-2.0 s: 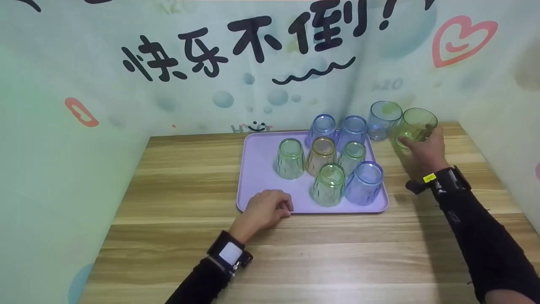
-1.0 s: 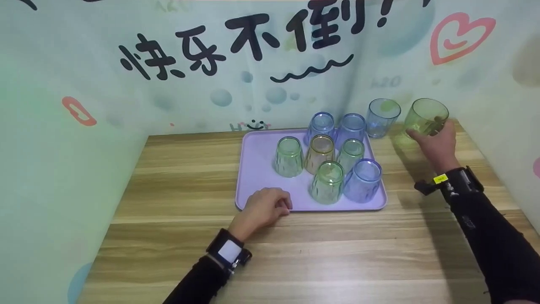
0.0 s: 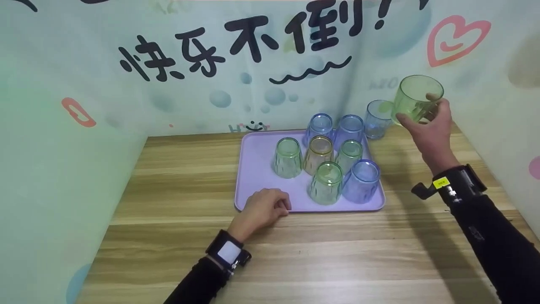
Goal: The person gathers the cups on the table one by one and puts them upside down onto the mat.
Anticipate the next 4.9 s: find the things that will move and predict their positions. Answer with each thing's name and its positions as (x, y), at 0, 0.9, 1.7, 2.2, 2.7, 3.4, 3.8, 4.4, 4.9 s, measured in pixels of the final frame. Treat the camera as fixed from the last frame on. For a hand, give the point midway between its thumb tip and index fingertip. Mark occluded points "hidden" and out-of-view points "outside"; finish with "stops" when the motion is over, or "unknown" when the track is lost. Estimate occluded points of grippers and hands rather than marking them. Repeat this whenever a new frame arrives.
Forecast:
green glass cup: (416, 101) (373, 103) (334, 118) (312, 139) (303, 157) (298, 164) (299, 166) (298, 173) (297, 174)
right hand: (411, 99) (369, 102) (338, 118) (316, 137) (306, 149) (302, 152) (301, 154) (294, 159) (290, 161)

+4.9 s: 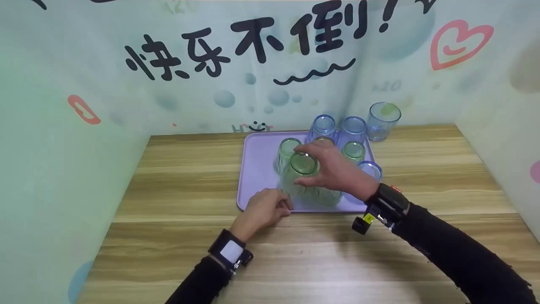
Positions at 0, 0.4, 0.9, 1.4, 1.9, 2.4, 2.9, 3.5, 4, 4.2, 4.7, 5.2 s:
right hand: (293, 161) (292, 166) (290, 173) (288, 172) (296, 157) (333, 122) (378, 111) (394, 119) (395, 121) (395, 121) (392, 121) (382, 123)

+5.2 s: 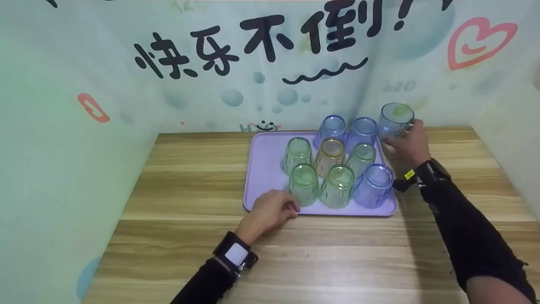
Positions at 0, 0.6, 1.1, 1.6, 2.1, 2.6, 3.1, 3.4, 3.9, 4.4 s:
blue glass cup: (395, 122) (396, 123) (401, 126) (405, 125) (406, 113) (400, 101) (382, 95) (363, 100) (329, 108) (313, 116)
right hand: (394, 125) (394, 125) (400, 127) (402, 127) (402, 115) (396, 103) (377, 96) (362, 100) (333, 109) (318, 114)

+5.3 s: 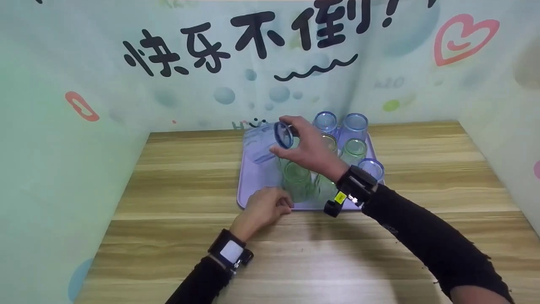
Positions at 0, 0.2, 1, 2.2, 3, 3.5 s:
blue glass cup: (267, 141) (267, 146) (264, 165) stops
left hand: (290, 203) (290, 203) (290, 202) (288, 202) (287, 200) (252, 156)
right hand: (274, 128) (270, 130) (259, 150) (256, 155) (299, 135) (366, 150)

